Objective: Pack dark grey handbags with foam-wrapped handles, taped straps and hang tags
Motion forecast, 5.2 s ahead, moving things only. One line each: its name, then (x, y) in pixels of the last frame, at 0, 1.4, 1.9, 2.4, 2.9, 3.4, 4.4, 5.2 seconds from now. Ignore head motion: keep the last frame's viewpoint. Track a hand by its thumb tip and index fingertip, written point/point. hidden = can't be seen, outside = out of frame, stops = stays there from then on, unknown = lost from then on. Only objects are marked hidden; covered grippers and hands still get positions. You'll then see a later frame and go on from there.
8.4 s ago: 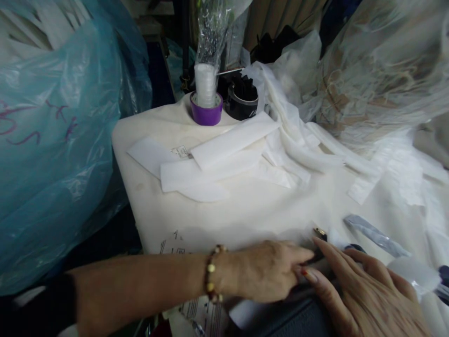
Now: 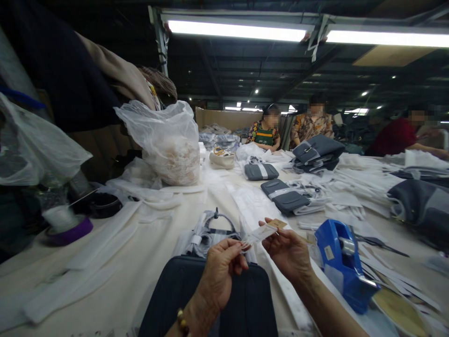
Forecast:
hang tag with string: (265, 231) (251, 262) (248, 255) (278, 249) (280, 260) (279, 261) (280, 268) (247, 237)
left hand: (244, 243)/(244, 248) (245, 238)/(243, 241) (253, 222)/(245, 224) (261, 220)/(254, 223) (267, 221)/(261, 223) (266, 224)/(261, 225) (269, 222)/(263, 222) (241, 233)/(239, 235)
right hand: (277, 230)/(271, 220) (252, 240)/(247, 236) (280, 237)/(275, 243) (280, 248)/(278, 260) (282, 259)/(279, 269) (279, 267)/(280, 271) (293, 275)/(287, 273) (253, 238)/(256, 254)

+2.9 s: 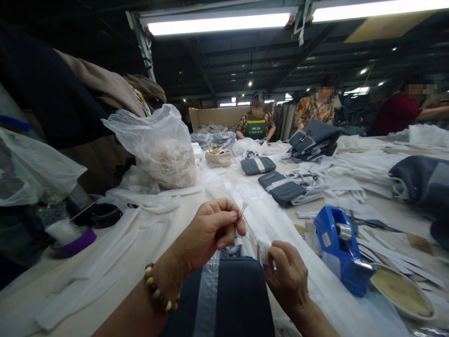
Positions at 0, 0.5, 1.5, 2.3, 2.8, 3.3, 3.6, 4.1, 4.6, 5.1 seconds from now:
dark grey handbag with taped straps: (219, 293) (219, 293) (219, 293) (219, 293) (213, 270) (211, 267) (210, 265) (204, 261) stops
hang tag with string: (263, 252) (264, 253) (264, 260) (234, 233) hidden hidden hidden hidden hidden (226, 218)
left hand: (242, 216)/(238, 218) (244, 218)/(240, 220) (248, 216)/(244, 216) (228, 229)/(226, 231) (222, 227)/(226, 224) (220, 223)/(225, 225) (220, 225)/(227, 224) (219, 218)/(220, 215) (215, 213)/(216, 215) (214, 224)/(220, 216)
right hand: (271, 251)/(268, 261) (269, 259)/(269, 263) (282, 266)/(275, 264) (239, 233)/(245, 249) (233, 213)/(233, 216) (226, 217)/(224, 222) (230, 218)/(227, 220) (233, 203)/(232, 208) (231, 210)/(228, 215) (225, 217)/(228, 212)

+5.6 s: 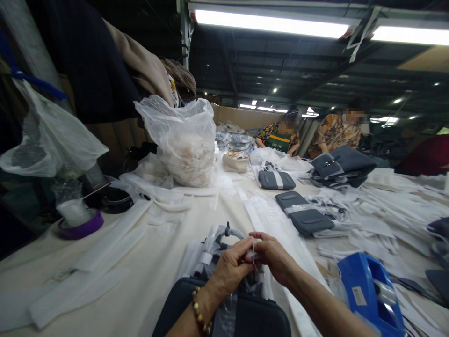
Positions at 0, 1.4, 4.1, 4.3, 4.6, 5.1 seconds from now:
dark grey handbag with taped straps: (224, 301) (221, 298) hidden hidden (302, 171) (302, 171)
left hand: (251, 266)/(258, 240) (236, 286)/(238, 270) unknown
right hand: (253, 250)/(248, 235) (251, 221)/(250, 227) (329, 182)/(331, 183) (335, 193)/(335, 193) (350, 207)/(354, 214) (339, 216)/(333, 224)

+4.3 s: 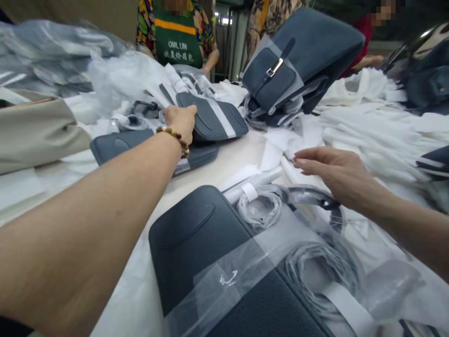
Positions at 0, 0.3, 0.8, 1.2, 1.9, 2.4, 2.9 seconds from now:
dark grey handbag with taped straps: (235, 271) (235, 271) (243, 313) (279, 289) (146, 79) (144, 82) (144, 82)
right hand: (296, 164)/(295, 162) (386, 252)/(368, 242) outside outside/(315, 307) (193, 103)/(203, 106) (290, 184)/(287, 178) (336, 197)/(332, 187)

